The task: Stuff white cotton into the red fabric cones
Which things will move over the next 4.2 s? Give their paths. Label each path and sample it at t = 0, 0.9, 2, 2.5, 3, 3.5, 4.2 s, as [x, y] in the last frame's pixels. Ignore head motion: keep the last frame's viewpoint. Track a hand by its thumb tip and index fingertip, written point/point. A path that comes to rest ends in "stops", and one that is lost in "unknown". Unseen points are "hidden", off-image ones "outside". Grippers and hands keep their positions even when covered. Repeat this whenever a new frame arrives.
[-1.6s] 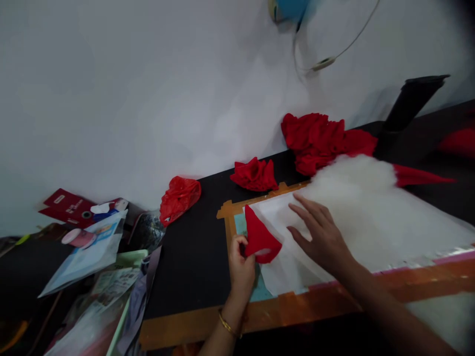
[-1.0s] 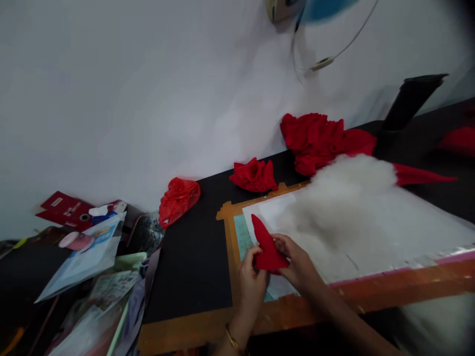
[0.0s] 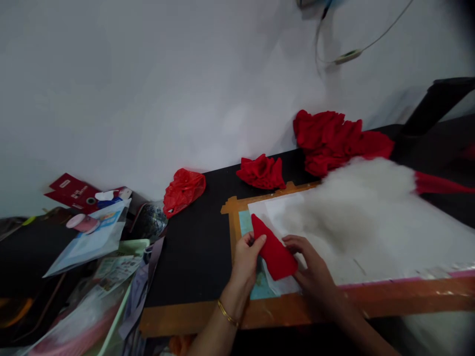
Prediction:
red fabric cone: [274, 250] [289, 257] [273, 243] [271, 244] [274, 249] [274, 250] [265, 244]
left hand: [267, 236]/[264, 237] [281, 245]/[281, 245] [262, 235]/[261, 232] [277, 240]/[267, 229] [273, 241]/[270, 234] [274, 244]/[271, 235] [254, 233]/[260, 231]

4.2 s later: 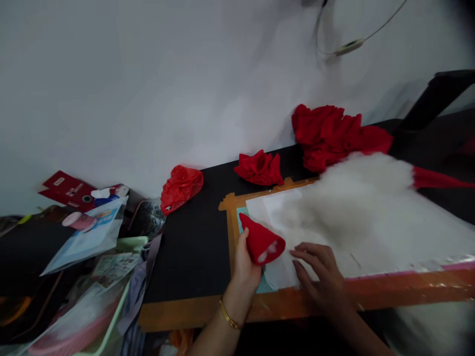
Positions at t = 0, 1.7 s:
left hand: [251, 229]/[257, 227] [264, 254]/[252, 224]
right hand: [295, 263]/[286, 252] [297, 241]/[291, 231]

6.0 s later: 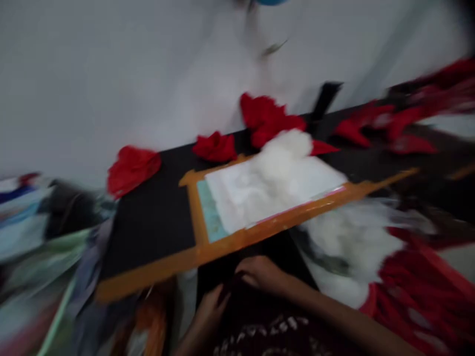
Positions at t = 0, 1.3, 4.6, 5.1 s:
red fabric cone: hidden hidden [205, 185] [191, 186]
left hand: [230, 290]/[233, 283] [221, 273]/[227, 268] [189, 236]/[186, 226] [190, 200]/[193, 202]

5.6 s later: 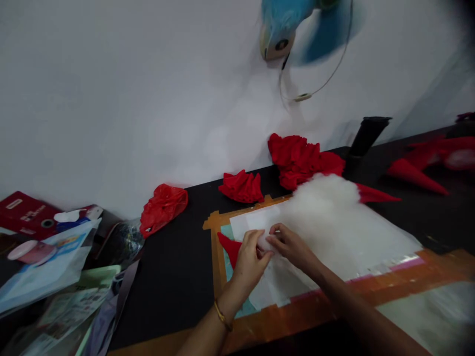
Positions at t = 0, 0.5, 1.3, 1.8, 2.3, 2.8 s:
red fabric cone: [231, 248] [231, 248] [231, 248] [231, 248] [245, 248] [245, 253]
small white cotton tuft: [264, 242] [260, 242] [254, 245] [253, 266] [258, 264] hidden
left hand: [266, 252]/[267, 232] [259, 249]/[262, 240] [262, 253]/[260, 240] [260, 262]/[254, 265] [255, 267]/[247, 248] [257, 262]/[262, 261]
right hand: [269, 236]/[271, 235] [268, 243]/[266, 245] [262, 257]/[252, 250] [271, 273]/[267, 255] [280, 267]/[281, 269] [261, 263]/[261, 269]

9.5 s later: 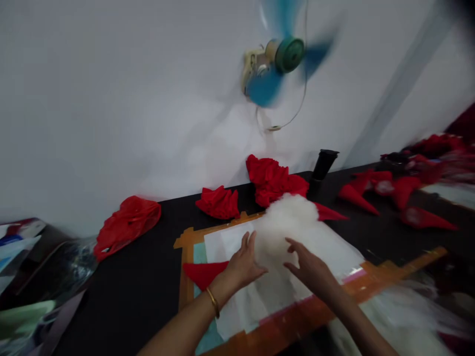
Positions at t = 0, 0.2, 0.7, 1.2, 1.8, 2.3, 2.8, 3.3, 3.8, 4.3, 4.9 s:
white cotton wad: hidden hidden [258, 249] [236, 262] [247, 260] [243, 265] [241, 264] [241, 268] [257, 266] [259, 266] [253, 273]
left hand: [267, 273]/[256, 234] [272, 264]/[275, 240] [248, 255]/[256, 252] [222, 264]/[237, 254] [234, 261]/[239, 261] [237, 273]/[242, 249] [232, 269]/[237, 262] [234, 271]/[239, 266] [248, 270]/[254, 270] [254, 278]/[257, 270] [253, 284]/[253, 265]
right hand: [290, 258]/[285, 239] [282, 259]/[275, 257] [269, 247]/[257, 230] [260, 245]/[255, 222] [259, 261]/[252, 252] [258, 266]/[255, 239] [264, 263]/[259, 246] [257, 258]/[251, 250] [264, 271]/[260, 271] [264, 269]/[260, 256] [263, 273]/[259, 266]

